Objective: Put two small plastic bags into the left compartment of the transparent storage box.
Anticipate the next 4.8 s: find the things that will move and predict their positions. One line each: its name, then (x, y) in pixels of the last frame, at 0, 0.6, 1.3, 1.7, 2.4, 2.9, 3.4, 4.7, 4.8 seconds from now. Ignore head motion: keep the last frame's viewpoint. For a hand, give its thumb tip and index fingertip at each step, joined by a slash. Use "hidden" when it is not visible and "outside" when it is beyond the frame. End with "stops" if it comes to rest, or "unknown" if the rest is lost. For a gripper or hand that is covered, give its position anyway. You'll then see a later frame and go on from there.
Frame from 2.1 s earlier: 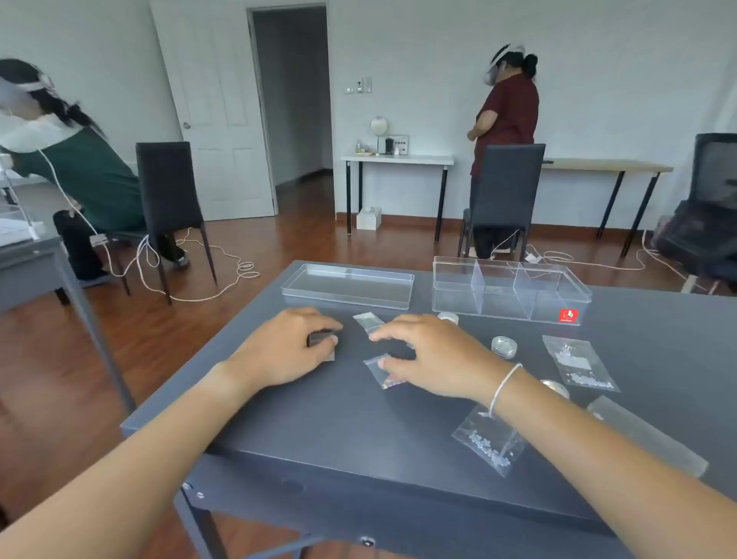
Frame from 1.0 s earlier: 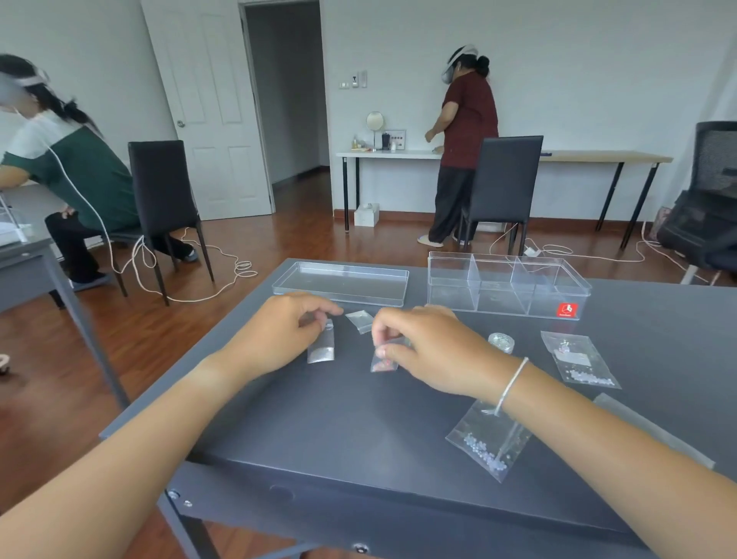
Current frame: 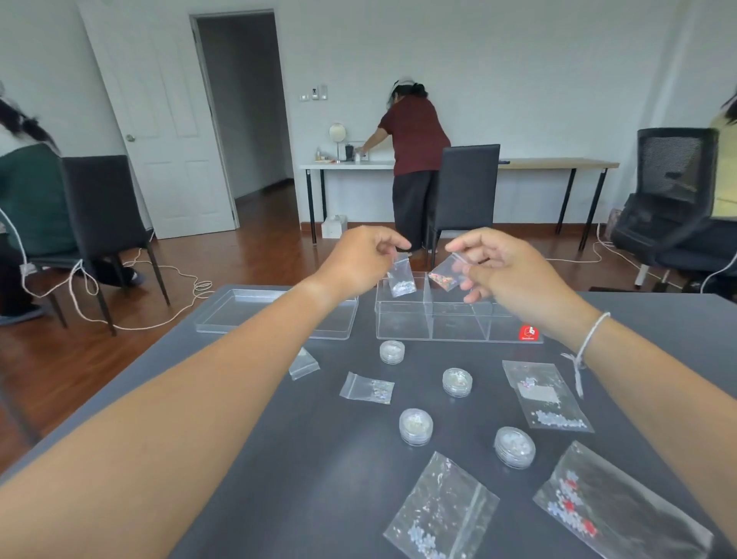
tiny clear bag with silvery beads: (401, 277) (396, 317) (396, 317) hidden hidden hidden hidden hidden hidden
tiny clear bag with pink beads: (448, 272) (435, 277) (397, 304) (392, 318) (392, 318) (392, 318) (392, 318) hidden hidden
tiny clear bag with white beads: (303, 364) (303, 364) (303, 364) (303, 364) (303, 368) (295, 364) (315, 312) (399, 319) (399, 319)
tiny clear bag with glittery pieces: (367, 388) (367, 388) (367, 388) (367, 388) (367, 388) (380, 404) (417, 313) (456, 289) (449, 289)
left hand: (387, 254)/(409, 246) (386, 277)/(405, 273) (293, 334)/(301, 329) (304, 354)/(321, 339) (292, 369)/(329, 362) (306, 365)/(313, 355) (313, 300)/(313, 301) (382, 282)/(394, 282) (377, 289)/(390, 287)
right hand: (460, 263)/(442, 251) (446, 263)/(441, 255) (403, 282)/(392, 286) (405, 270)/(391, 271) (348, 397)/(323, 372) (358, 391)/(353, 392) (417, 291)/(409, 292) (470, 269)/(458, 269) (463, 270)/(451, 268)

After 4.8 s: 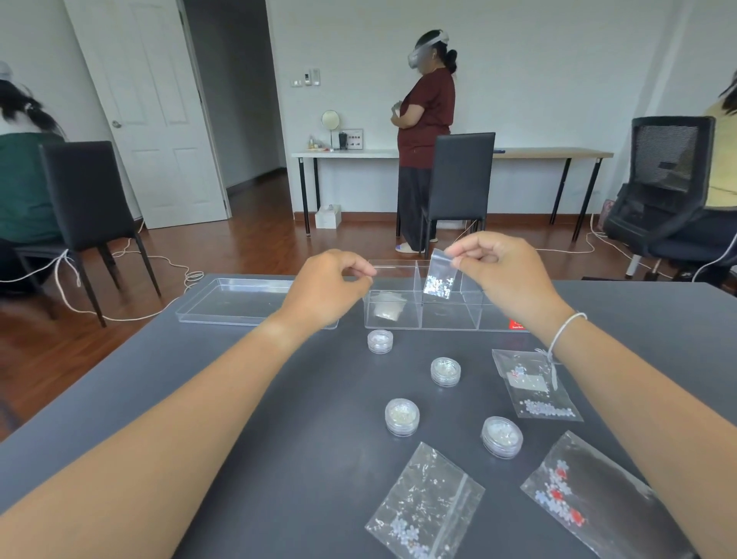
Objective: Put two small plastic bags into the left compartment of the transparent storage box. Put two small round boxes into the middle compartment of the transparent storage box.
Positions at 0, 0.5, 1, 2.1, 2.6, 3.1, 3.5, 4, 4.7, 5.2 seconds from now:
tiny clear bag with glittery pieces: (440, 275) (405, 266) (394, 297) (395, 309) stops
small round clear box: (380, 341) (380, 341) (381, 340) (395, 332) (443, 260) (435, 281) (430, 288) stops
small round clear box: (446, 371) (446, 371) (446, 371) (447, 369) (494, 277) (486, 264) (484, 267) (473, 267) (446, 289) (446, 290)
left hand: (366, 276)/(379, 274) (388, 333)/(389, 318) (390, 351)/(394, 332) (405, 336)/(409, 328) (455, 261)/(450, 259) (444, 283)/(438, 279) (441, 284)/(435, 279) (405, 263)/(404, 256) (374, 285)/(376, 265) (373, 282)/(377, 263)
right hand: (453, 256)/(441, 254) (420, 247)/(411, 249) (406, 276)/(395, 282) (444, 383)/(438, 365) (491, 285)/(494, 274) (482, 267)/(488, 259) (481, 272)/(487, 263) (468, 271)/(475, 265) (440, 288)/(453, 285) (444, 272)/(455, 280)

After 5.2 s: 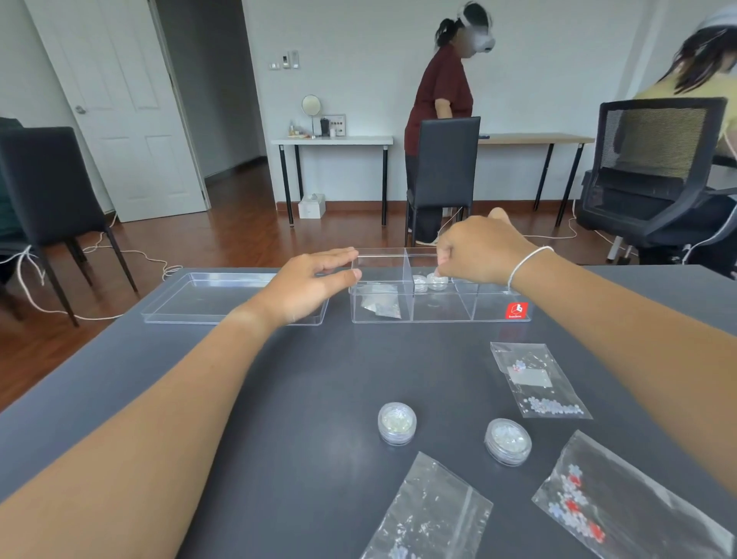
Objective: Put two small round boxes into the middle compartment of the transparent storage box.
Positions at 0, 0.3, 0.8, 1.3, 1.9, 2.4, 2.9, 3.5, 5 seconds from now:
small round clear box: (396, 423) (396, 423) (396, 423) (397, 418) (435, 252) (425, 285) (423, 298) stops
small round clear box: (508, 441) (508, 441) (508, 441) (503, 423) (499, 316) (505, 303) (509, 302) (481, 263) (451, 296)
left hand: (358, 273)/(362, 253) (358, 272)/(361, 255) (405, 343)/(417, 328) (412, 446)/(424, 410) (447, 256)/(449, 237) (436, 288)/(437, 277) (434, 293)/(437, 283) (367, 274)/(373, 253) (367, 276)/(371, 259)
right hand: (435, 260)/(447, 269) (443, 274)/(453, 284) (493, 442)/(472, 404) (495, 457)/(480, 425) (492, 330)/(487, 308) (500, 313)/(495, 288) (502, 312)/(500, 289) (472, 271)/(475, 254) (493, 294)/(493, 282)

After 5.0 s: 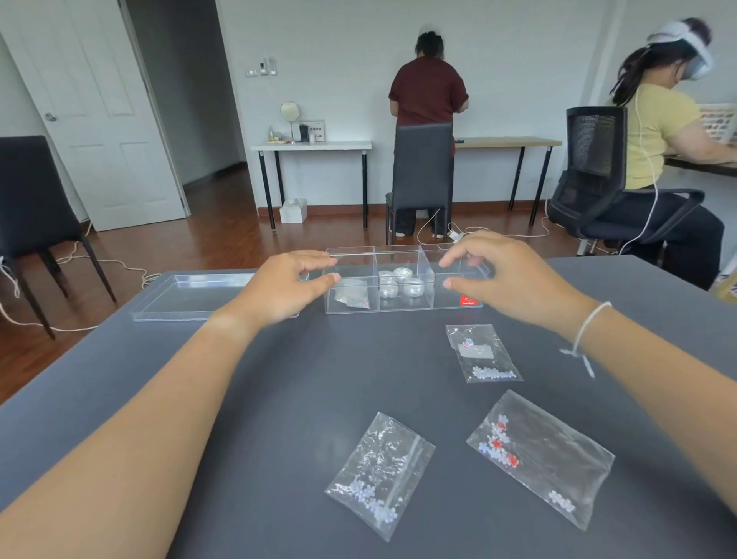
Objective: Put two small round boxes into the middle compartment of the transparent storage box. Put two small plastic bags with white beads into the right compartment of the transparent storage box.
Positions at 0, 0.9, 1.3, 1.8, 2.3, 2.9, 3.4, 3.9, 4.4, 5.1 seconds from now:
zip bag with white beads: (381, 474) (381, 474) (383, 466) (392, 396) (408, 275) (442, 234) (443, 258) (447, 286) stops
labelled bag with white beads: (483, 353) (483, 353) (480, 353) (473, 345) (481, 306) (513, 232) (509, 243) (502, 256) (480, 231) (458, 243)
left hand: (336, 271)/(340, 256) (399, 459)/(429, 416) (401, 453)/(414, 426) (404, 373)/(408, 377) (391, 256)/(408, 245) (426, 215)/(441, 210) (431, 234)/(442, 232) (421, 237)/(428, 232) (337, 254)/(339, 242) (338, 262)/(333, 256)
right hand: (441, 282)/(440, 271) (467, 340)/(465, 327) (464, 344)/(472, 330) (474, 324)/(476, 315) (501, 279)/(500, 274) (542, 217)/(538, 208) (537, 228)/(538, 220) (525, 238)/(525, 231) (511, 215)/(503, 205) (485, 225)/(475, 218)

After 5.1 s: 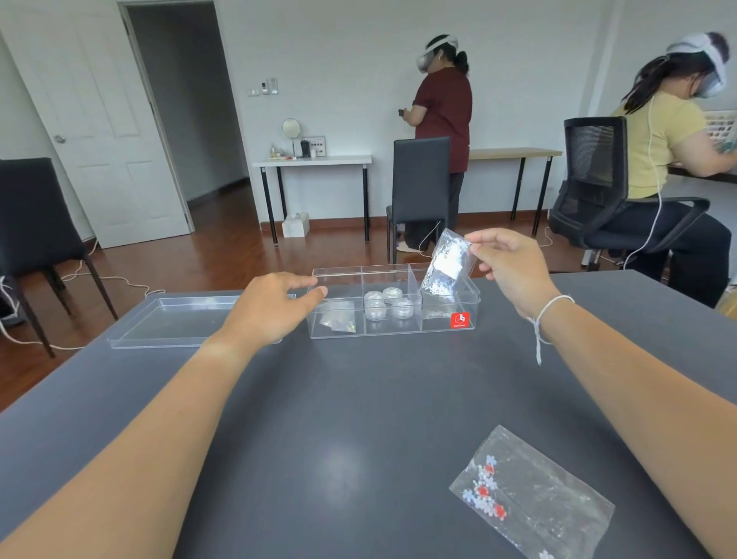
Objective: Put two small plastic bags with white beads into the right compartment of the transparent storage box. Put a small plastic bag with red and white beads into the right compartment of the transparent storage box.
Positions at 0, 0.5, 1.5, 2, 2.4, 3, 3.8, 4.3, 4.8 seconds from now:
labelled bag with white beads: (447, 263) (448, 257) (439, 311) (439, 311) (439, 311) (439, 311) (439, 311) (439, 311) hidden
bag with red and white beads: (532, 497) (532, 497) (532, 497) (532, 497) (506, 468) (483, 394) (441, 260) (449, 267) (445, 297)
right hand: (475, 244)/(465, 237) (478, 236)/(467, 229) (457, 258)/(441, 254) (488, 485)/(442, 438) (462, 471)/(449, 446) (454, 374)/(462, 364) (445, 231)/(431, 233) (455, 236)/(437, 241) (440, 261)/(420, 264)

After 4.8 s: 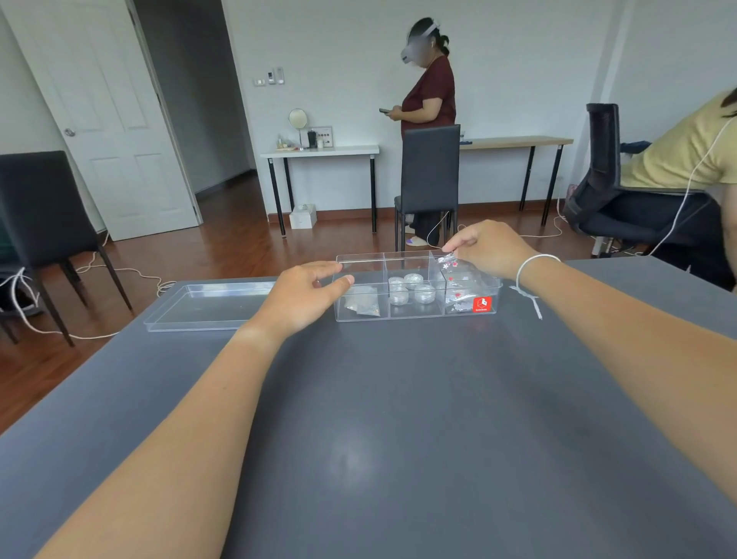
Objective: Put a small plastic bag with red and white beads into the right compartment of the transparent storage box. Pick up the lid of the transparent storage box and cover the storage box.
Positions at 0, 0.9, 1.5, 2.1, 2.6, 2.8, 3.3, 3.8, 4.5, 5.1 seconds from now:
transparent storage box lid: (227, 305) (227, 305) (227, 308) (207, 271) (302, 246) (367, 241) (423, 220) (412, 209) (424, 245) (418, 260)
left hand: (350, 275)/(345, 265) (223, 300)/(224, 284) (164, 331)/(178, 318) (126, 321)/(135, 300) (205, 266)/(210, 242) (269, 252)/(274, 232) (327, 240)/(330, 227) (325, 247)/(323, 234) (360, 277)/(339, 240) (356, 281)/(340, 253)
right hand: (461, 247)/(441, 250) (326, 295)/(310, 297) (298, 320)/(280, 319) (304, 273)/(284, 277) (411, 242)/(396, 245) (469, 235)/(459, 236) (522, 202)/(519, 178) (498, 239)/(499, 218) (514, 259)/(507, 235) (495, 272)/(492, 251)

